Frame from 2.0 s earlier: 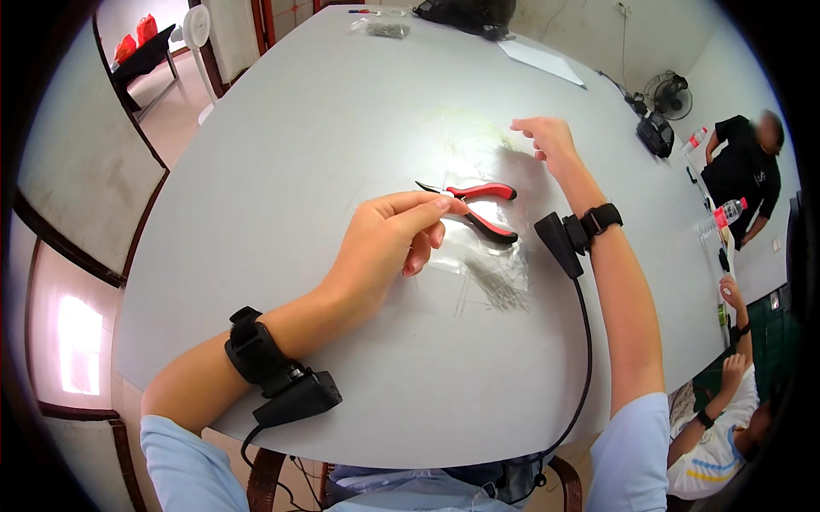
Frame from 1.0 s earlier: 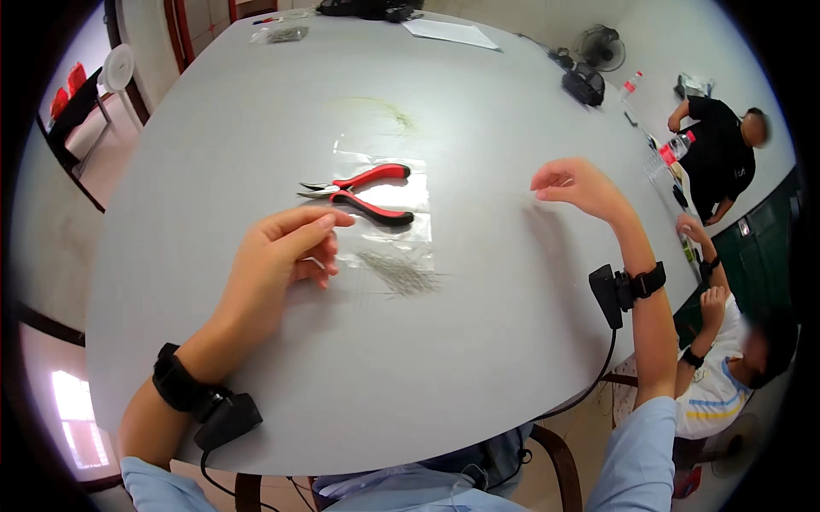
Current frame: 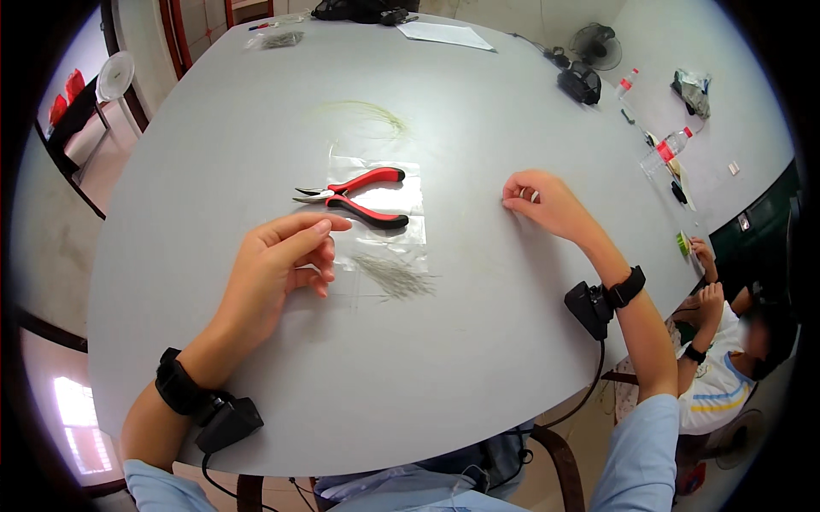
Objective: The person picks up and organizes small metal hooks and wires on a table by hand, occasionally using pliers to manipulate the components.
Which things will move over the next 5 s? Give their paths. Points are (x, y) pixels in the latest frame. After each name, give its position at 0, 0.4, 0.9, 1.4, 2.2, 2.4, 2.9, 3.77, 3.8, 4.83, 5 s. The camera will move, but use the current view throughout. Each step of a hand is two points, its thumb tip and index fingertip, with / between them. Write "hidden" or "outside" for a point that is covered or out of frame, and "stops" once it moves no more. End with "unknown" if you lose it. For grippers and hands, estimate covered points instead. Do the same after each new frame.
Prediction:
thin pale green wire strand: hidden hidden (489, 242) (482, 216) (479, 231) (488, 222) (488, 227) (499, 154) (482, 161) (392, 150) (397, 161)
right hand: (511, 202)/(513, 198) (498, 199)/(502, 197) (495, 249)/(499, 246) (491, 249)/(494, 250) (488, 229)/(488, 221) (497, 225)/(498, 220) (496, 225)/(498, 223) (516, 155)/(514, 154) (496, 159)/(495, 159) (435, 129)/(426, 133) (468, 145)/(451, 145)

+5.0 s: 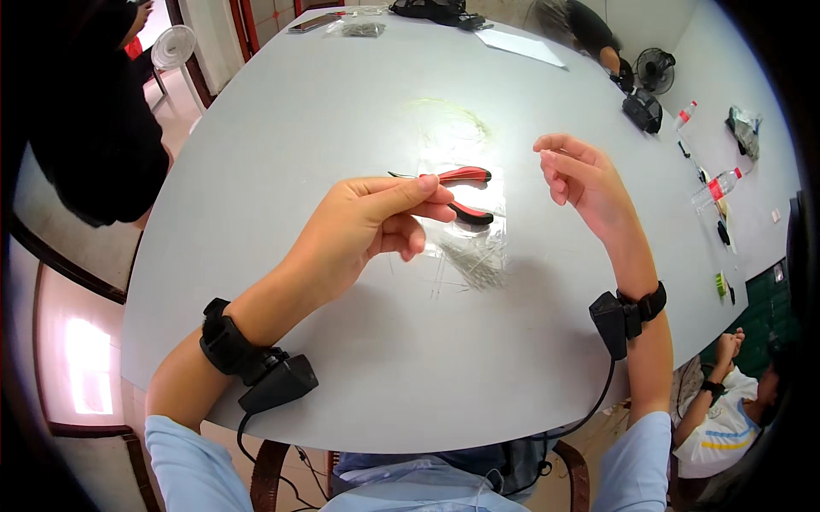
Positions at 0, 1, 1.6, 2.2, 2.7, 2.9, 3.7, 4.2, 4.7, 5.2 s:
thin pale green wire strand: (489, 159) (496, 176) (482, 190) (446, 226) (459, 227) (461, 205) (452, 210) (451, 210) (443, 202) (439, 194)
left hand: (429, 174)/(447, 201) (431, 219)/(438, 242) (440, 227)/(449, 250) (436, 228)/(444, 249) (450, 233)/(453, 246) (437, 195)/(453, 191) (439, 207)/(453, 203) (443, 216)/(449, 213) (436, 202)/(442, 209) (421, 181)/(427, 184)
right hand: (551, 155)/(535, 153) (540, 157)/(529, 145) (527, 162)/(522, 161) (526, 157)/(526, 135) (474, 234)/(466, 232) (488, 210)/(476, 220) (465, 227)/(453, 231) (463, 230)/(446, 226) (461, 238)/(449, 238) (478, 221)/(465, 212)

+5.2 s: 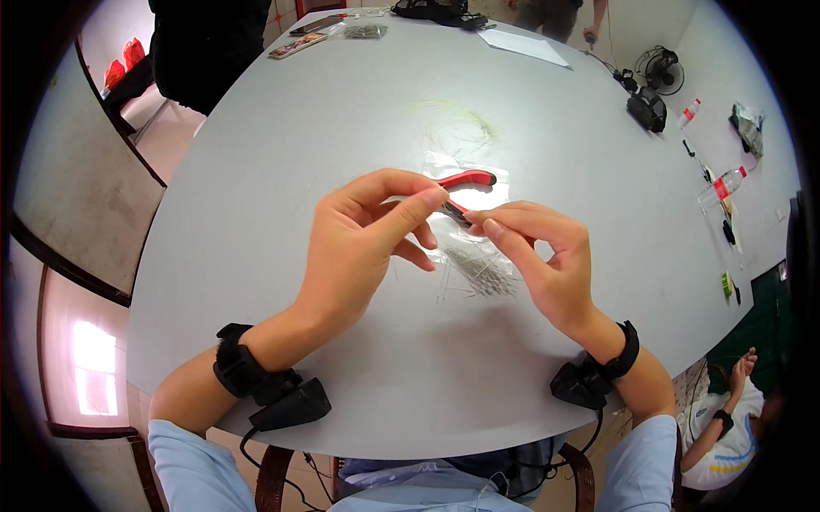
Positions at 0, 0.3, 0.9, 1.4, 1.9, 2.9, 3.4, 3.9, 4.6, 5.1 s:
left hand: (436, 193)/(442, 195) (455, 216)/(459, 222) (451, 207)/(456, 213) (452, 204)/(458, 209) (460, 222)/(465, 225) (459, 220)/(464, 223) (460, 221)/(467, 220) (459, 223)/(468, 218) (463, 225)/(472, 226) (462, 223)/(473, 227)
right hand: (491, 231)/(478, 222) (479, 240)/(469, 236) (470, 247)/(458, 242) (475, 245)/(466, 250) (479, 241)/(464, 244) (483, 243)/(472, 257) (483, 245)/(473, 258) (476, 241)/(461, 247) stops

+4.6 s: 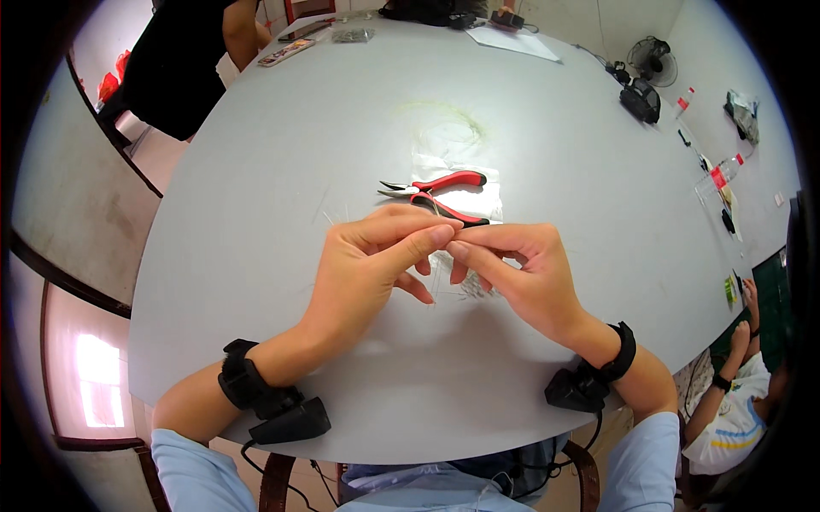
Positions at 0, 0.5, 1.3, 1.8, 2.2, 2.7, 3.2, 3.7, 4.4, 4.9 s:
thin pale green wire strand: (437, 211) (436, 210) (441, 215) (437, 213) (437, 214) (441, 220) (441, 220) (441, 219) (438, 167) (445, 154)
left hand: (442, 232)/(453, 231) (440, 230)/(454, 233) (443, 237)/(451, 237) (441, 237)/(453, 235) (439, 235)/(450, 234) (445, 239)/(455, 239) (446, 239)/(456, 239) (443, 234)/(456, 236) (363, 149)/(392, 151) (343, 133)/(369, 127)
right hand: (460, 250)/(444, 251) (459, 249)/(441, 252) (463, 245)/(445, 249) (463, 246)/(444, 248) (462, 253)/(445, 250) (464, 259)/(447, 256) (464, 261)/(448, 257) (466, 258)/(447, 251) (509, 211)/(499, 206) (522, 192)/(511, 198)

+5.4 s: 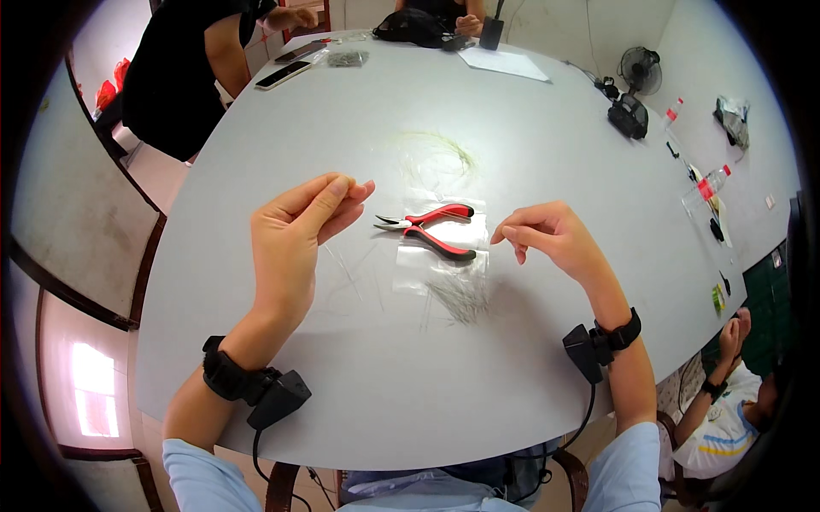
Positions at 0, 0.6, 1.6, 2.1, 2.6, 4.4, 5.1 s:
thin pale green wire strand: (423, 198) (382, 209) (447, 297) (444, 291) (453, 255) (441, 277) (444, 286)
left hand: (337, 180)/(354, 175) (351, 194)/(367, 193) (442, 305)/(462, 254) (430, 302)/(425, 304) (426, 285)/(417, 294) (426, 302)/(430, 306) (430, 281)/(439, 283)
right hand: (507, 231)/(499, 243) (534, 253)/(527, 267) (475, 279)/(460, 290) (475, 283)/(461, 294) (509, 219)/(484, 219) (458, 253)/(440, 270) (449, 286)/(439, 305)

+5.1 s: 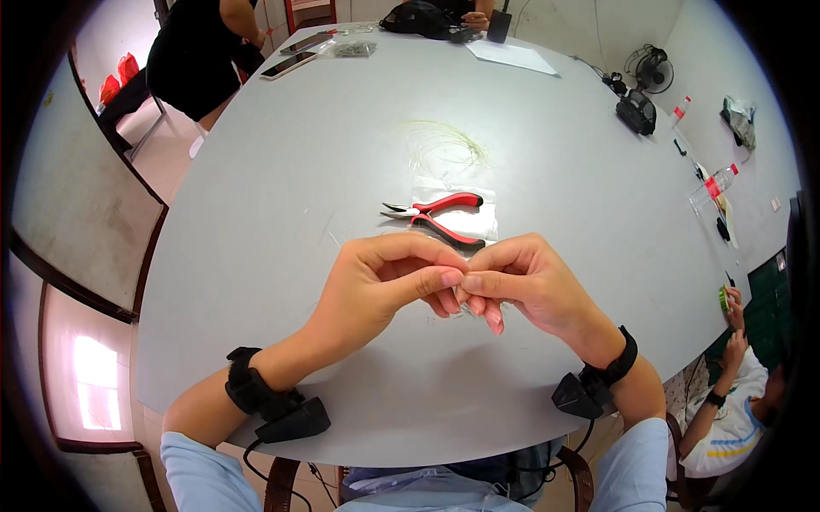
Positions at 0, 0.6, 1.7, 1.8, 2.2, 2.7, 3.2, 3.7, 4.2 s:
thin pale green wire strand: (463, 278) (460, 280) (459, 278) (459, 278) (527, 204) (507, 216) (491, 235) (484, 246) (461, 259)
thin silver metal pin: hidden hidden hidden hidden hidden hidden (452, 301) (451, 277) (453, 256)
left hand: (449, 273)/(457, 275) (452, 273)/(450, 274) (442, 279)/(448, 267) (440, 277)/(445, 267) (433, 274)/(427, 269) (454, 315)/(451, 303) (444, 308)/(442, 298) (437, 288)/(436, 282) (440, 257)/(443, 257)
right hand: (468, 278)/(457, 297) (469, 281)/(462, 297) (469, 277)/(464, 297) (468, 279)/(461, 296) (536, 200)/(526, 208) (518, 210)/(512, 222) (502, 229)/(497, 242) (496, 242)/(492, 254) (478, 260)/(470, 265)

